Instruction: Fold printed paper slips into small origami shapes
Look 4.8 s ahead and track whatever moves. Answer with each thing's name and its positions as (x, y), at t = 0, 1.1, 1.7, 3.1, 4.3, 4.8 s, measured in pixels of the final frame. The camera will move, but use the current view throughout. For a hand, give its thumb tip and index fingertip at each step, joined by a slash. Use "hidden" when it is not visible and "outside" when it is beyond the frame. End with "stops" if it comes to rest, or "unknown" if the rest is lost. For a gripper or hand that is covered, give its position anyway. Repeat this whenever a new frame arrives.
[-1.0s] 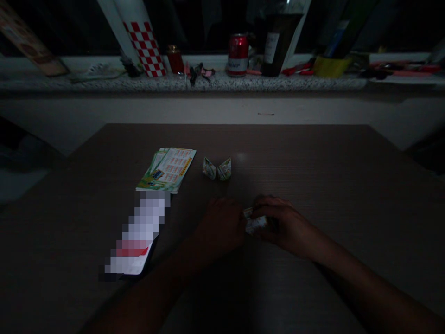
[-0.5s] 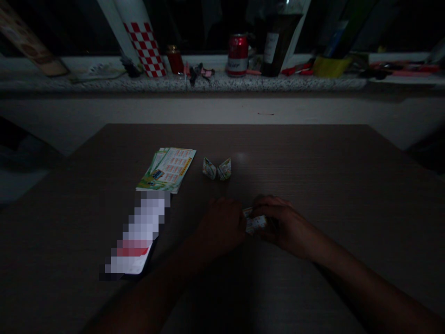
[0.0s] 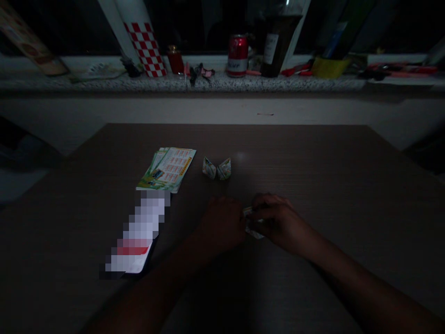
partly folded printed paper slip: (251, 223) (251, 220) (249, 222) (255, 217) (254, 208) (258, 222)
left hand: (245, 218)/(240, 219) (252, 227)/(241, 220) (237, 225)/(238, 221) (251, 223)/(249, 226) (235, 207)/(238, 195) (249, 221)/(254, 222)
right hand: (251, 225)/(246, 224) (259, 233)/(246, 222) (257, 233)/(245, 221) (265, 230)/(260, 228) (277, 218)/(273, 222) (268, 217)/(267, 215)

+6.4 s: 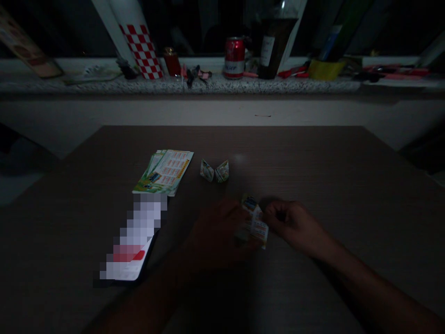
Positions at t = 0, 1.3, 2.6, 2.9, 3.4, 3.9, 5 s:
partly folded printed paper slip: (255, 223) (249, 224) stops
left hand: (259, 241)/(250, 220) (243, 239)/(246, 240) (240, 220)/(237, 225) stops
right hand: (264, 216)/(273, 227) (257, 233)/(247, 226) (255, 234)/(246, 227) (254, 234)/(246, 229) (255, 234)/(244, 226) stops

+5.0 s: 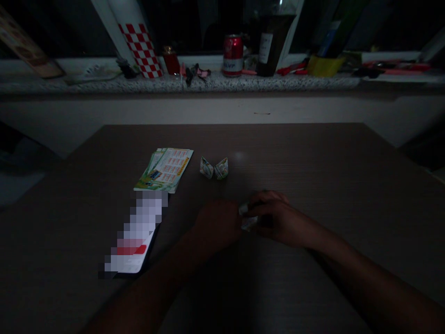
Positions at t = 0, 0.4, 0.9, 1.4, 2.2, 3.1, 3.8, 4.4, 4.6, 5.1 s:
partly folded printed paper slip: (246, 219) (246, 216) (241, 218) (244, 212) (256, 242) (262, 229) (256, 222) (255, 219) (249, 213) (248, 199)
left hand: (240, 217)/(235, 220) (249, 225)/(236, 222) (223, 219)/(223, 216) (240, 227)/(243, 225) (248, 233)/(247, 236) (246, 228)/(243, 224) (253, 228)/(252, 229) (245, 223)/(251, 225) (234, 212)/(240, 214) (250, 220)/(258, 223)
right hand: (253, 231)/(243, 218) (254, 229)/(242, 219) (256, 230)/(243, 218) (252, 227)/(246, 224) (256, 230)/(257, 239) (263, 207)/(263, 216) (260, 227)/(262, 229) (268, 214)/(270, 219) (274, 209)/(275, 213) (258, 214)/(263, 225)

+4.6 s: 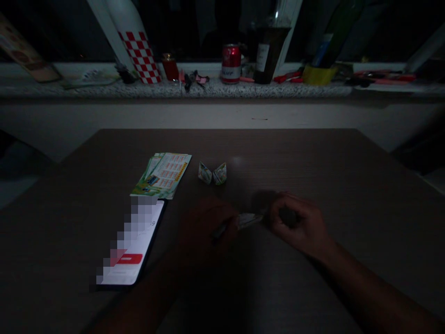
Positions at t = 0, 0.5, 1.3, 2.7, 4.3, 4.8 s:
partly folded printed paper slip: (248, 220) (247, 206) (251, 202) (257, 209) (251, 217) (247, 224)
left hand: (233, 219)/(239, 221) (250, 227)/(258, 231) (251, 223)/(254, 230) (236, 210)/(237, 214) (238, 209)/(240, 211) (238, 235)/(244, 223)
right hand: (273, 215)/(274, 219) (257, 221)/(262, 232) (254, 221)/(265, 227) (256, 216)/(259, 199) (268, 212)/(270, 214) (258, 229)/(251, 226)

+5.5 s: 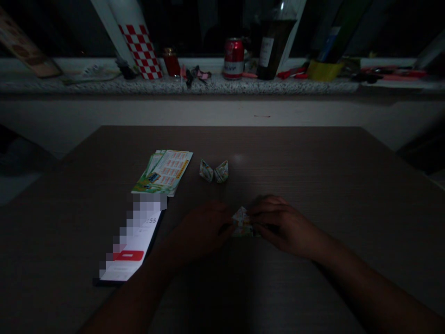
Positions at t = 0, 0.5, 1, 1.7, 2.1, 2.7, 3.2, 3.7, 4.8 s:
partly folded printed paper slip: (243, 223) (242, 223) (242, 223) (242, 222) (243, 223) (248, 221) (242, 225) (241, 219) (264, 208)
left hand: (233, 228)/(232, 231) (233, 220)/(232, 223) (234, 219)/(231, 222) (233, 220)/(233, 219) (233, 220)/(233, 220) (252, 224)/(236, 217) (222, 222)/(215, 223) (224, 226)/(230, 220) (242, 215)/(242, 203)
right hand: (256, 229)/(247, 228) (251, 224)/(247, 224) (251, 222)/(246, 224) (246, 225)/(246, 225) (250, 225)/(246, 225) (260, 225)/(246, 225) (261, 225)/(247, 226) (247, 223)/(240, 207) (262, 214)/(267, 195)

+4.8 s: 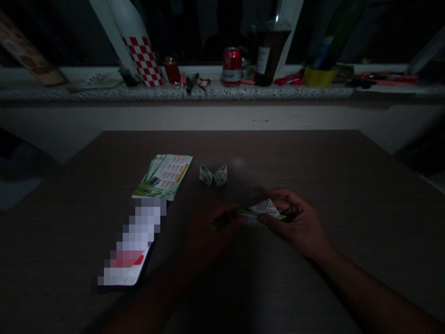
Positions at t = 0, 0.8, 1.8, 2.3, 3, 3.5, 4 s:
partly folded printed paper slip: (263, 212) (263, 213) (263, 214) (260, 219) (257, 218) (251, 222) (244, 222)
left hand: (241, 219)/(241, 206) (246, 220)/(241, 216) (246, 218)/(245, 229) (245, 223)/(234, 243) (242, 223)/(233, 243) (250, 225)/(252, 227) (247, 220)/(247, 226)
right hand: (260, 217)/(265, 198) (261, 219)/(268, 204) (261, 218)/(268, 204) (258, 220)/(267, 210) (261, 220)/(266, 201) (256, 225)/(259, 206) (262, 218)/(263, 213)

